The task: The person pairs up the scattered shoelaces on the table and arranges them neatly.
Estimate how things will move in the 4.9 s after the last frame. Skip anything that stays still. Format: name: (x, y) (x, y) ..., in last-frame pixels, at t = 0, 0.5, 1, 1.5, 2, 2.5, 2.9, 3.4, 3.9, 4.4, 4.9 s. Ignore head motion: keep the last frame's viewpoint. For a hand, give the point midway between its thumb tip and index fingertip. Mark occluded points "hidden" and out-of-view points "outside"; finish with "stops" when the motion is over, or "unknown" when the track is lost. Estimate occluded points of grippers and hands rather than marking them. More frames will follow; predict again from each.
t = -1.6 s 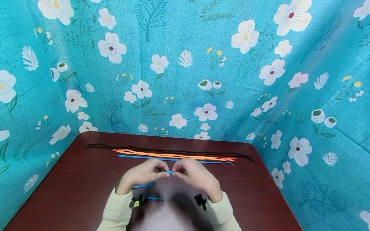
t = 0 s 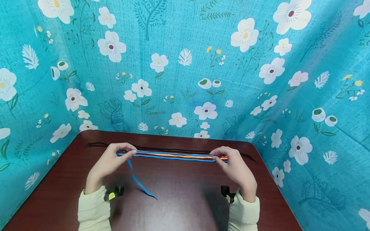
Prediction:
blue shoelace: (172, 153) (175, 153) (176, 153) (177, 152) (177, 153) (176, 153) (176, 153) (174, 158) (172, 165) (172, 169) (173, 168)
left hand: (139, 153) (132, 153) (125, 152) (120, 150) (113, 150) (107, 148) (105, 147) (109, 152) (112, 162) (113, 169) (114, 165)
right hand: (215, 158) (226, 155) (236, 154) (241, 154) (247, 155) (251, 157) (252, 156) (245, 162) (240, 168) (239, 177) (238, 175)

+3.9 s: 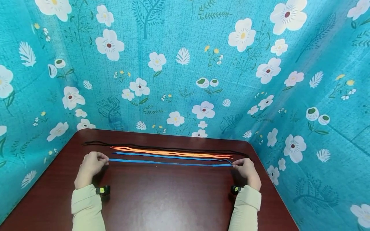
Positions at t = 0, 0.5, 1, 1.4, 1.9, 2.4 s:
left hand: (110, 160) (111, 167) (112, 164) (114, 159) (116, 156) (117, 155)
right hand: (237, 167) (236, 175) (235, 173) (234, 168) stops

